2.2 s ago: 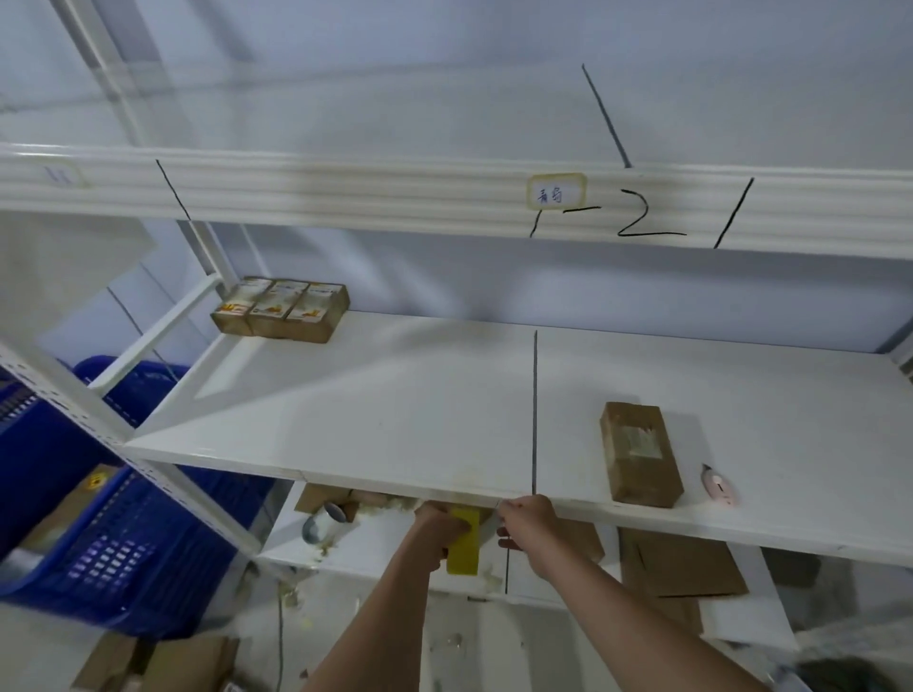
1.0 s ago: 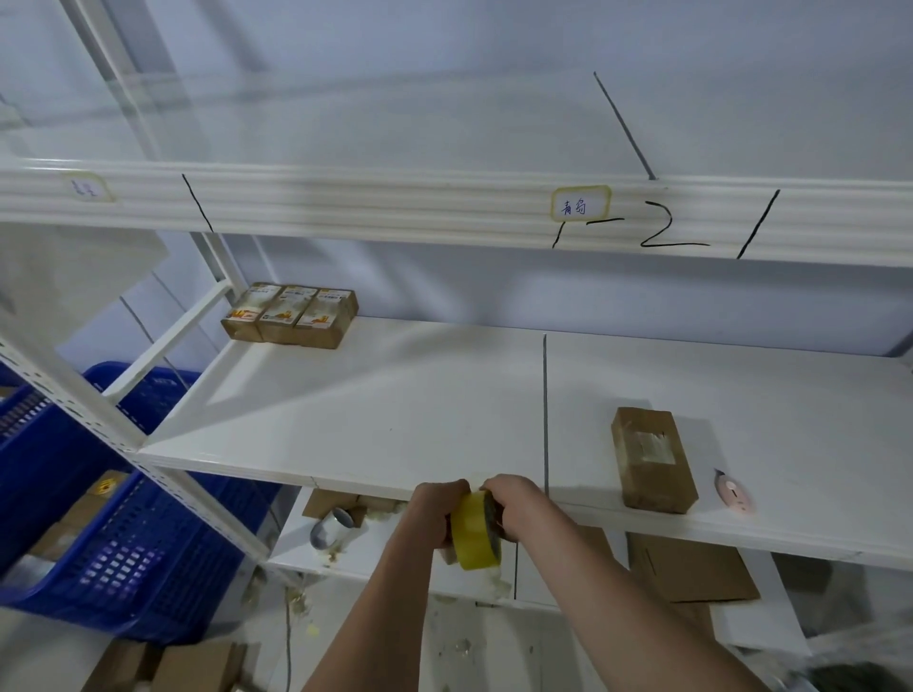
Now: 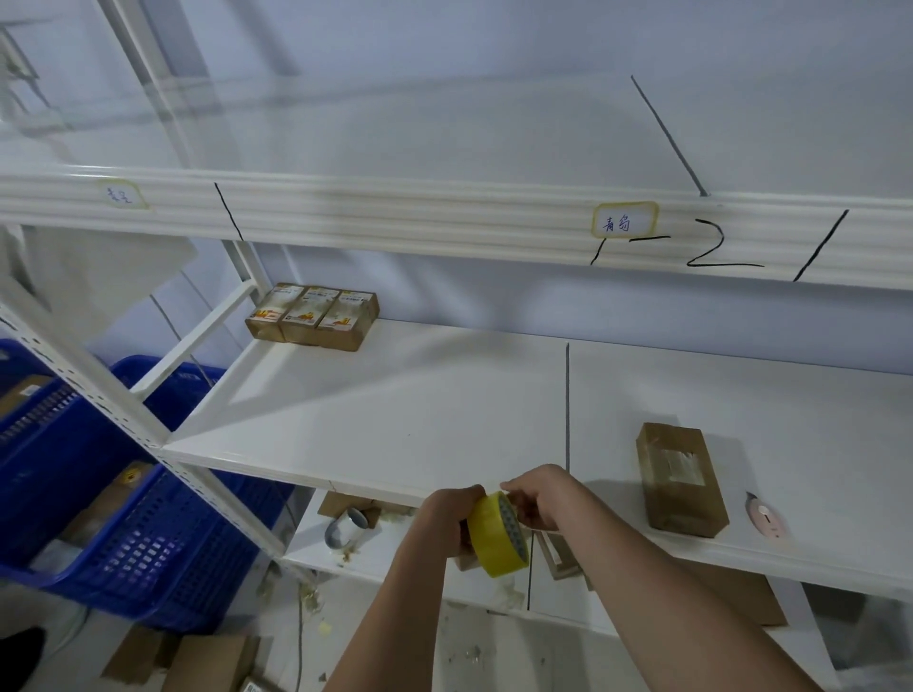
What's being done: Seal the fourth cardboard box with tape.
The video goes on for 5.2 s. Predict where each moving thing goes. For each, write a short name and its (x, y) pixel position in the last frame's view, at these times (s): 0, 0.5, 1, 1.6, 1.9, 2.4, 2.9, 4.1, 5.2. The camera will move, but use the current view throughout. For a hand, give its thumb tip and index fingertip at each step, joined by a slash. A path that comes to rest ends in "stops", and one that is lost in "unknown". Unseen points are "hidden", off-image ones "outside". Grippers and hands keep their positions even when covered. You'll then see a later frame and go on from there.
yellow tape roll: (496, 534) (494, 526) (481, 512) (577, 468) (613, 457) (623, 459) (609, 457) (605, 471) (611, 473)
left hand: (486, 493)/(489, 514) (485, 488)/(480, 505) (503, 464)/(491, 471) (591, 439)/(575, 448) (638, 433)/(612, 435) (656, 429)/(622, 444) (651, 439)/(618, 442) (646, 456)/(615, 451) (642, 453)/(608, 447)
right hand: (499, 497)/(509, 503) (505, 496)/(509, 492) (508, 451)/(513, 455) (656, 440)/(655, 438) (700, 438)/(701, 438) (738, 438)/(740, 439) (729, 455)/(734, 465) (723, 480)/(725, 484) (674, 461)/(678, 460)

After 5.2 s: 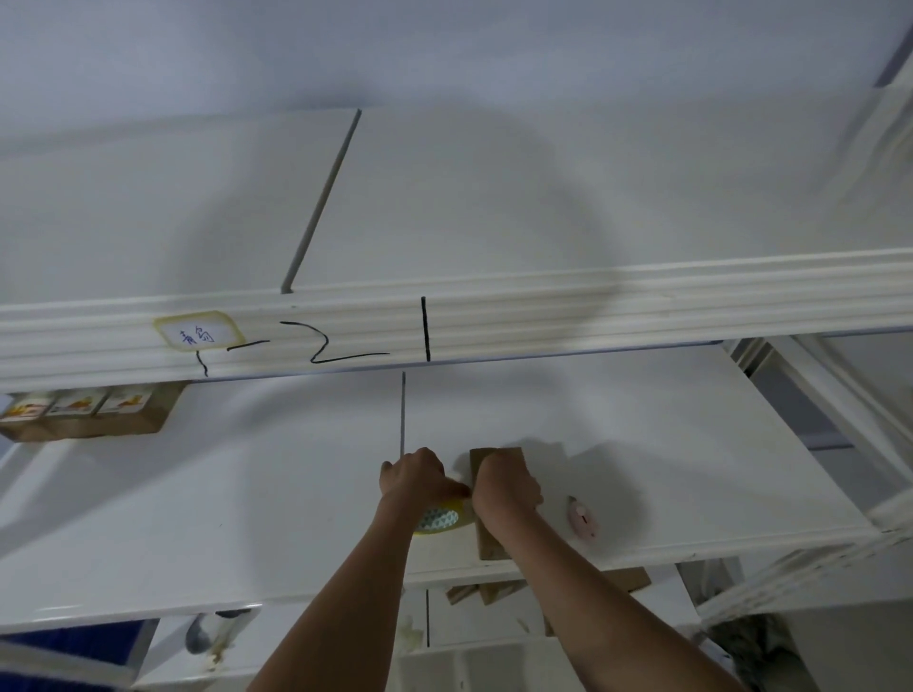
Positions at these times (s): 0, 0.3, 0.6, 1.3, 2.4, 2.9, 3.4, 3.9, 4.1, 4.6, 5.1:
yellow tape roll: (441, 512) (437, 510) (432, 508) (426, 474) (431, 442) (439, 443) (403, 450) (416, 447) (411, 444) (402, 445) (413, 438)
small brown cardboard box: (499, 502) (499, 500) (499, 499) (493, 468) (501, 420) (513, 424) (519, 422) (490, 416) (491, 416) (476, 423) (489, 417)
left hand: (466, 484)/(437, 483) (467, 472)/(436, 491) (458, 470)/(423, 495) (452, 437)/(419, 444) (475, 406)/(432, 417) (454, 423)/(426, 434) (447, 425)/(410, 431) (461, 416)/(420, 429) (462, 408)/(423, 421) (450, 422)/(417, 424) (433, 410)/(403, 427)
right hand: (495, 486)/(501, 483) (486, 488)/(497, 480) (497, 478)/(502, 474) (464, 452)/(508, 446) (469, 413)/(479, 411) (489, 420)/(495, 414) (495, 418)/(498, 410) (486, 406)/(474, 405) (488, 391)/(470, 391) (448, 423)/(467, 405) (472, 423)/(480, 405)

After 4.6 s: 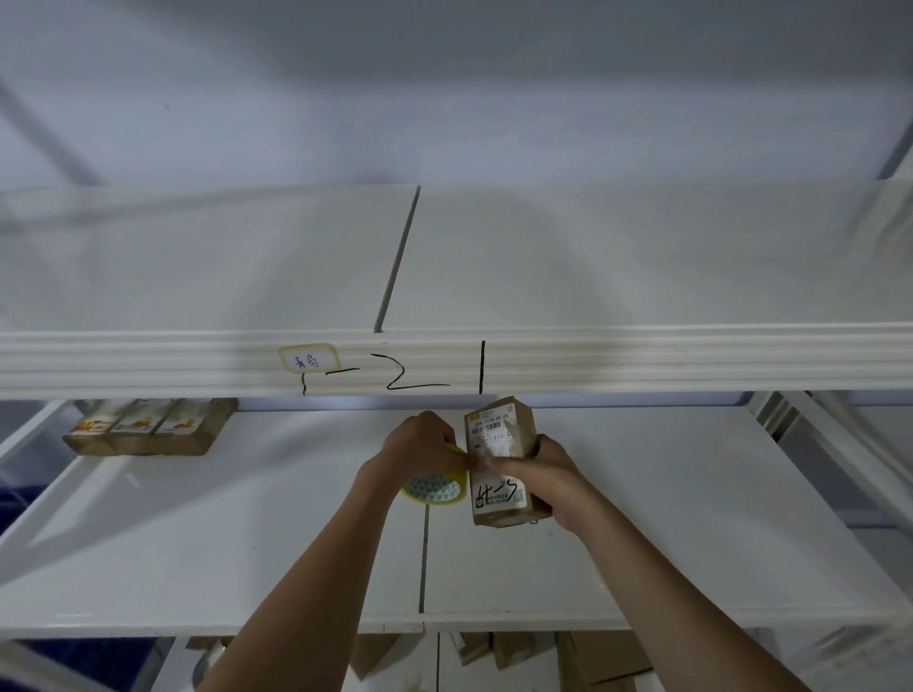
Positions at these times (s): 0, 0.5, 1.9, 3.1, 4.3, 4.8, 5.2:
yellow tape roll: (434, 479) (445, 473) (448, 473) (458, 475) (449, 482) (464, 472) (466, 470)
small brown cardboard box: (505, 462) (517, 458) (520, 455) (522, 463) (513, 461) (523, 462) (526, 465)
left hand: (480, 461)/(449, 460) (465, 448)/(437, 462) (486, 441)/(451, 457) (475, 464)/(456, 467) (490, 464)/(457, 463) (487, 457)/(470, 459) (477, 455)/(458, 456)
right hand: (480, 460)/(497, 446) (501, 462)/(509, 446) (515, 440)/(505, 439) (506, 465)/(520, 458) (498, 445)/(498, 455) (511, 459)/(521, 457) (519, 460)/(524, 460)

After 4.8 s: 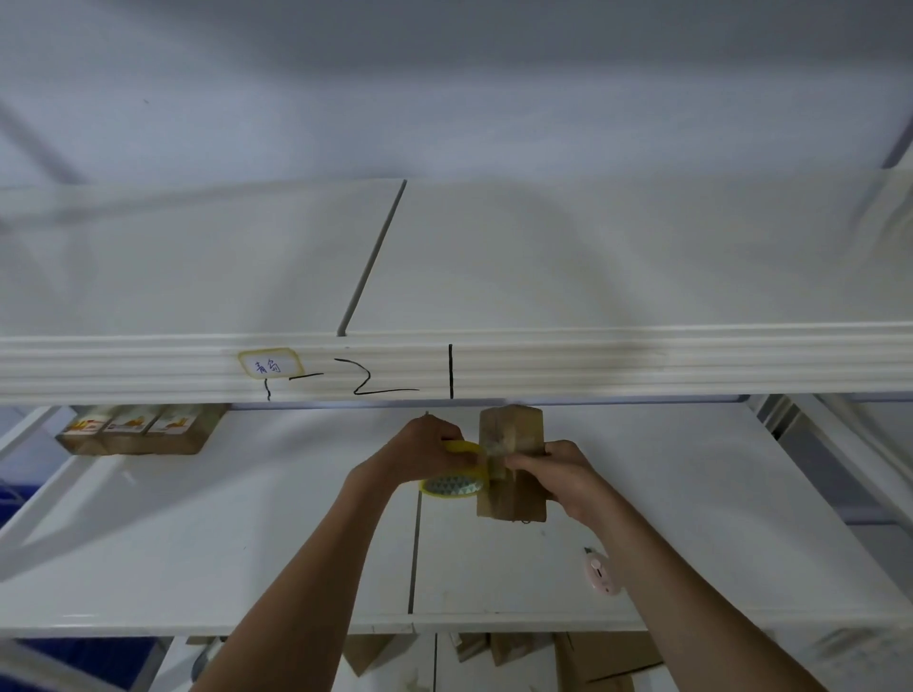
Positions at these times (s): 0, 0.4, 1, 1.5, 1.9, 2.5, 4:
yellow tape roll: (452, 472) (454, 471) (421, 468) (417, 475) (425, 473) (431, 475) (437, 480)
left hand: (476, 458)/(458, 460) (465, 455)/(446, 457) (463, 451)/(434, 451) (466, 457)/(434, 455) (468, 447)/(437, 454) (459, 459)/(430, 463) (471, 460)/(444, 464)
right hand: (499, 460)/(511, 457) (508, 461)/(514, 460) (511, 460)/(504, 455) (481, 464)/(501, 441) (491, 455)/(501, 443) (509, 461)/(521, 437) (483, 464)/(497, 460)

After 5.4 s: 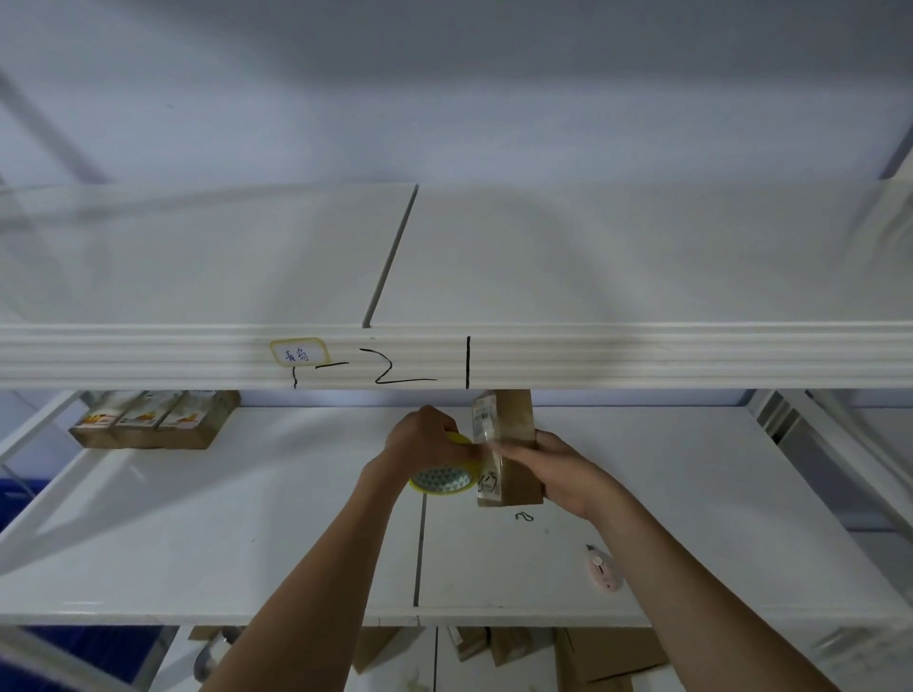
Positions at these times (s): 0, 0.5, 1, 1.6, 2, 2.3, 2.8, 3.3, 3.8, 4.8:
yellow tape roll: (442, 468) (452, 471) (426, 471) (441, 463) (463, 476) (427, 469) (454, 462) (454, 472) (458, 478) (448, 488)
small brown cardboard box: (508, 448) (514, 457) (509, 449) (509, 453) (527, 461) (523, 458) (515, 450) (511, 469) (517, 476) (522, 473)
left hand: (484, 451)/(452, 447) (474, 454)/(451, 458) (469, 450)/(432, 459) (490, 448)/(454, 452) (476, 453)/(464, 461) (472, 452)/(437, 459) (489, 439)/(455, 455) (491, 446)/(459, 460) (479, 456)/(440, 465) (462, 462)/(444, 475)
right hand: (487, 443)/(490, 437) (502, 458)/(507, 441) (510, 456)/(508, 437) (501, 432)/(501, 432) (504, 462)/(518, 447) (507, 459)/(523, 440) (521, 443)/(508, 447) (491, 458)/(503, 455) (506, 476)/(514, 467) (510, 453)/(518, 459)

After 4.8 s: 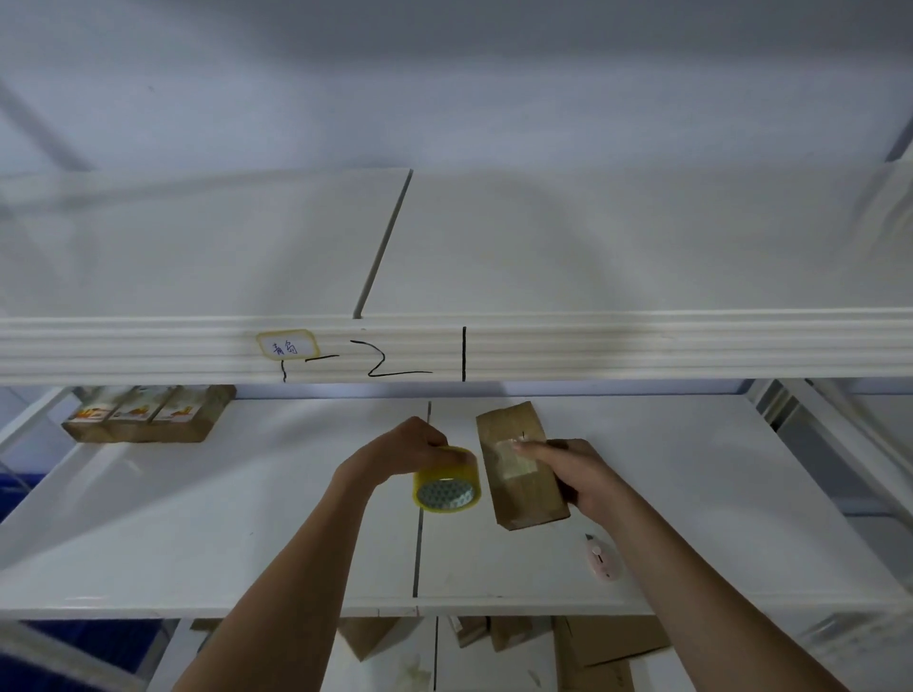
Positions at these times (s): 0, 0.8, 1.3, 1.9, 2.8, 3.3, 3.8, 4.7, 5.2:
yellow tape roll: (447, 479) (430, 519) (443, 537) (442, 539) (441, 539) (434, 538) (433, 538) (434, 540) (438, 551)
small brown cardboard box: (521, 465) (523, 520) (523, 534) (516, 531) stops
small pink box cutter: (601, 556) hidden hidden (599, 552) (513, 481) (491, 509) (486, 510) (500, 515) (500, 510)
left hand: (460, 454)/(442, 467) (472, 504)/(436, 506) (478, 523)/(450, 508) (475, 521)/(449, 511) (473, 516)/(448, 514) (466, 519)/(443, 520) (468, 517)/(444, 519) (466, 514)/(471, 515) (467, 517)/(467, 520)
right hand: (509, 445)/(517, 450) (510, 502)/(531, 510) (521, 515)/(541, 524) (609, 531)/(613, 529) (503, 481)/(504, 472) (487, 503)/(481, 507) (482, 505)/(476, 507) (499, 513)/(494, 514) (506, 504)/(499, 504)

